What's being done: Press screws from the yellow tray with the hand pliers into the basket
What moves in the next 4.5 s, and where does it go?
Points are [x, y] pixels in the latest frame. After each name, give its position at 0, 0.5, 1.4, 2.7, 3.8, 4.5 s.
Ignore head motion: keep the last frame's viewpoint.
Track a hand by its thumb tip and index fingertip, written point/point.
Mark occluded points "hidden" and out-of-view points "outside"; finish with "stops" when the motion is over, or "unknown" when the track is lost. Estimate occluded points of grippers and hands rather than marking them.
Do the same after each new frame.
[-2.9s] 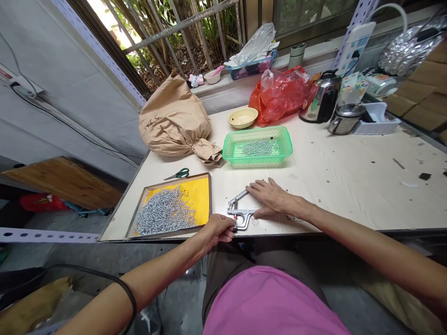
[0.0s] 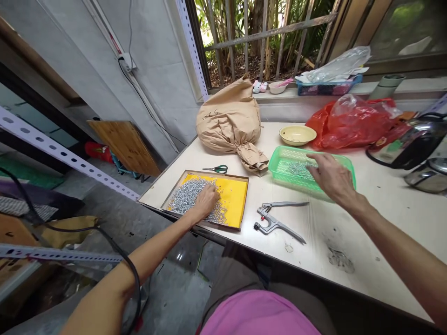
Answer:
silver hand pliers: [277, 218] [279, 215] [284, 214] [291, 214] [286, 216] [277, 212]
small silver screw: hidden [228, 196] [271, 224] hidden hidden hidden
left hand: [219, 195]/[217, 200] [229, 195]/[229, 198] [276, 223]/[268, 227] [286, 225]/[291, 207] [299, 239]/[305, 227] [242, 214]/[244, 215]
right hand: [308, 164]/[308, 157] [290, 228]/[289, 230] [302, 223]/[296, 223] [296, 227]/[294, 206] [305, 211]/[303, 211] [263, 223]/[261, 227]

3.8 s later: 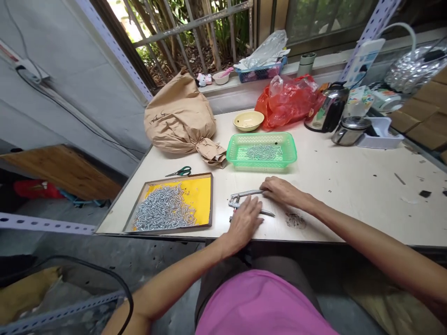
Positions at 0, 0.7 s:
silver hand pliers: [249, 202] [239, 202]
left hand: [261, 220]/[264, 207] [206, 215]/[210, 214]
right hand: [263, 192]/[263, 193] [228, 216]/[228, 220]

